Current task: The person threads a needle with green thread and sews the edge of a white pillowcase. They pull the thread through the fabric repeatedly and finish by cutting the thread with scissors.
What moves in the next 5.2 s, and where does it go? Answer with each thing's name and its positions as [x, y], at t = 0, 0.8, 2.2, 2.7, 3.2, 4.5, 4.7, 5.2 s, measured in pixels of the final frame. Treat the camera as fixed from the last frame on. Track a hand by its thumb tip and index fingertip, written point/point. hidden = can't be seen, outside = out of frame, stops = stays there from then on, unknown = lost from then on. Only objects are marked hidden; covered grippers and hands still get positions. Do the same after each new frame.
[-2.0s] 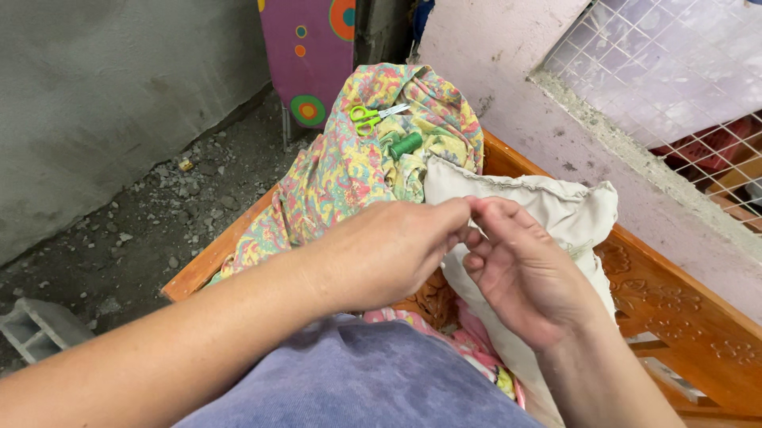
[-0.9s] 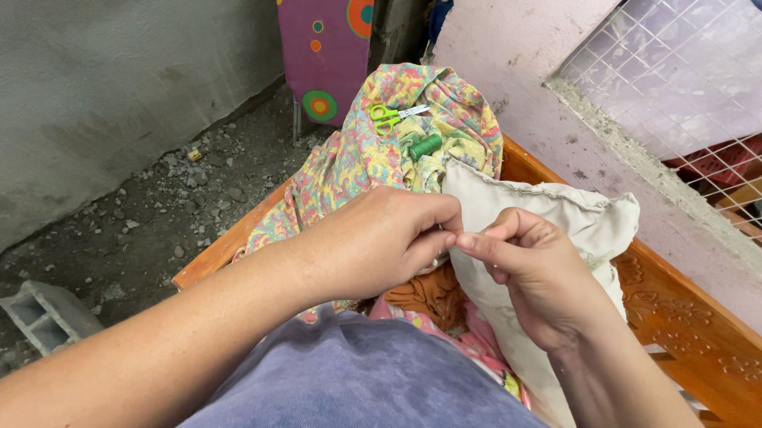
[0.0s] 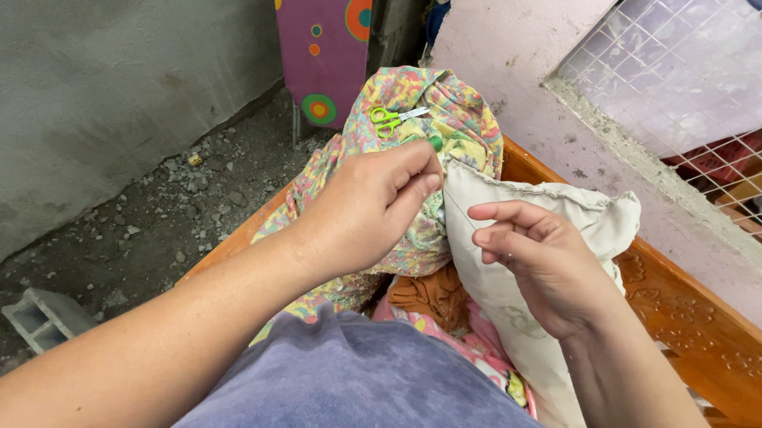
white stuffed pillow: [514, 303] [514, 303] [599, 327] outside outside outside outside outside
sewing needle with green thread: [444, 184] [282, 114] hidden hidden hidden [646, 253] [645, 259] hidden
left hand: [437, 182]/[429, 183] [275, 112]/[278, 107] [439, 198]/[449, 197] [602, 268]/[597, 239] [634, 284]/[630, 268] [646, 244]/[647, 241] [649, 254]/[647, 251] [653, 279]/[659, 276]
right hand: [487, 236]/[476, 217] [592, 278]/[600, 266] [674, 195]/[669, 192] [731, 243]/[712, 229] outside/[756, 272] [715, 264]/[702, 264] [714, 269]/[699, 267] [698, 281]/[669, 276]

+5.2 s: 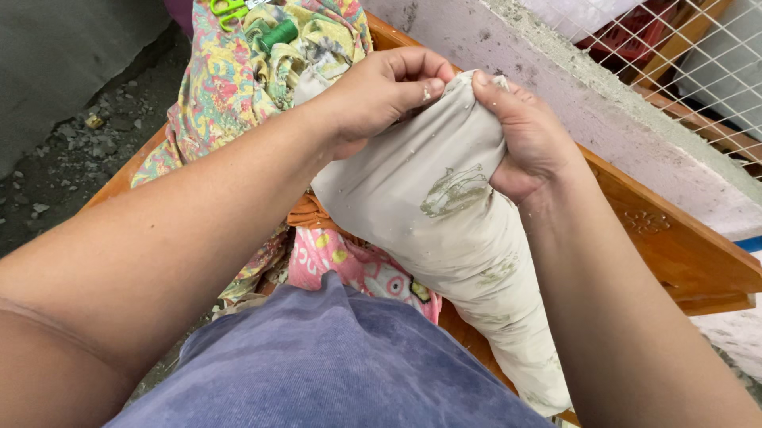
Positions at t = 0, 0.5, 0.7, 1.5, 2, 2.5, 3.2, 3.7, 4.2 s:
sewing needle with green thread: hidden hidden hidden [451, 66] [448, 79] [444, 92] [447, 86] hidden hidden
left hand: [443, 89]/[453, 86] [436, 87]/[442, 85] [434, 79]/[439, 78] [443, 76]/[442, 65] [417, 37]/[417, 48] [440, 83]/[439, 95] [443, 84]/[442, 96] [444, 83]/[440, 91] outside
right hand: [478, 77]/[458, 82] [469, 74]/[450, 80] [463, 65]/[449, 73] [465, 64]/[457, 68] [462, 70]/[468, 63] [467, 72]/[477, 64] [459, 83]/[463, 74] [456, 93]/[474, 75] [477, 110]/[480, 106]

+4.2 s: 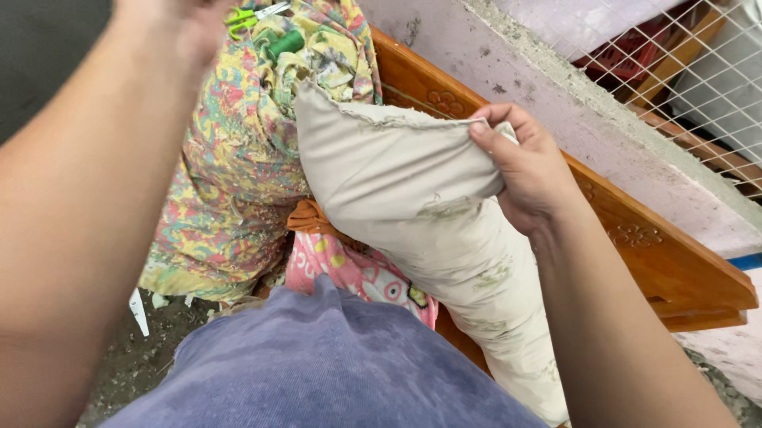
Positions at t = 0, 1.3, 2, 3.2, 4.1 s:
left hand: outside outside [420, 124]/[423, 122] [393, 123]/[400, 119] [425, 108]/[426, 98]
right hand: [476, 126]/[480, 122] [483, 132]/[487, 127] [465, 135]/[466, 134] [425, 119]/[430, 116] [446, 101]/[449, 100]

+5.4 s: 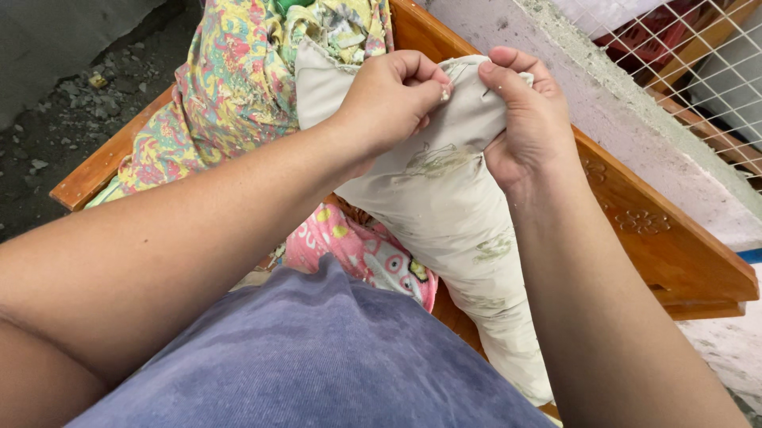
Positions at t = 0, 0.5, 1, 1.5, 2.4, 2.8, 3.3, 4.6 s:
white stuffed pillow: [450, 212] [451, 211] [435, 207] [440, 196] [443, 207] [432, 206] [440, 192] [452, 195]
sewing needle with green thread: [452, 86] hidden hidden hidden hidden hidden hidden [463, 32]
right hand: [487, 65]/[500, 53] [473, 82]/[479, 72] [458, 109]/[478, 72] [517, 72]/[514, 72] [506, 73]/[503, 74] [497, 87]/[493, 88] [539, 75]/[536, 72] [529, 52]/[525, 48]

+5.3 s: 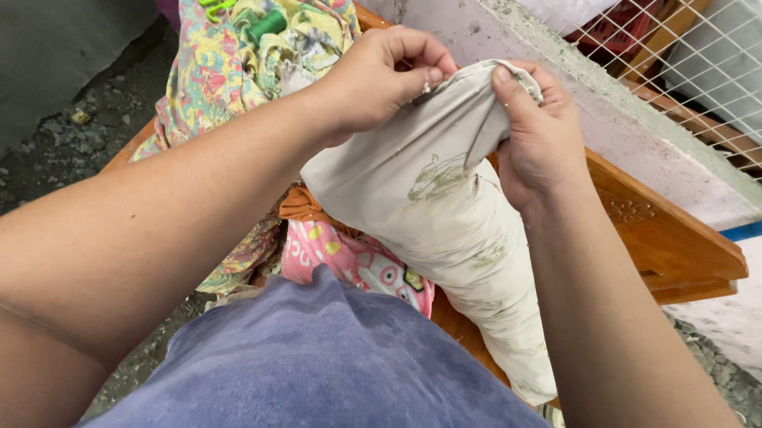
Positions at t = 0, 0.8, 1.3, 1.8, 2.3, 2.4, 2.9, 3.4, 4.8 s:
white stuffed pillow: [441, 216] [436, 219] [435, 215] [437, 214] [433, 219] [434, 220] [431, 214] [438, 209] [402, 177]
sewing needle with green thread: hidden hidden hidden [456, 90] [458, 91] [458, 91] hidden hidden outside
left hand: [443, 76]/[452, 77] [442, 84]/[453, 79] [453, 87]/[452, 68] [450, 92]/[446, 97] [449, 99]/[449, 104] [451, 96]/[450, 104] [443, 79]/[439, 90] outside outside
right hand: [503, 71]/[499, 66] [497, 77]/[491, 70] [492, 83]/[486, 77] [478, 79]/[478, 73] [475, 84]/[483, 73] [474, 86]/[482, 76] [458, 100]/[458, 90] [459, 126]/[451, 116] [499, 116]/[493, 111]

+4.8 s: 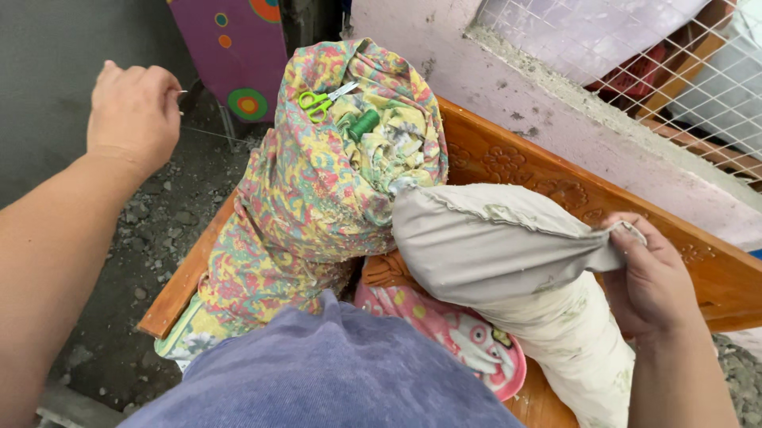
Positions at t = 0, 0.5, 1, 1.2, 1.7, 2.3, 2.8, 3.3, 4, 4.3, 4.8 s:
white stuffed pillow: [524, 279] [512, 292] [545, 308] [553, 306] [546, 292] [543, 295] [550, 300] [546, 305] [551, 304] [551, 303] [545, 300]
sewing needle with green thread: [181, 93] [324, 142] [485, 198] [556, 222] [538, 214] [549, 216] [565, 225] [583, 236] [563, 236] [565, 234] [455, 148]
left hand: [174, 95]/[170, 99] [450, 157]/[461, 149] [557, 213]/[558, 210] [546, 216]/[548, 214] [529, 214]/[532, 213] [537, 222]/[542, 220] [567, 220]/[566, 214] [573, 256]/[564, 253] [557, 237]/[554, 244] [560, 227]/[558, 238] [548, 197]/[550, 199]
right hand: [620, 227]/[613, 222] [585, 224]/[589, 218] [600, 231]/[594, 232] [594, 225]/[588, 227] [575, 209]/[565, 211] [566, 211]/[556, 212] [570, 227]/[568, 213] [596, 228]/[590, 222] [595, 230]/[593, 222] [583, 237]/[579, 228] [567, 238]/[565, 226]

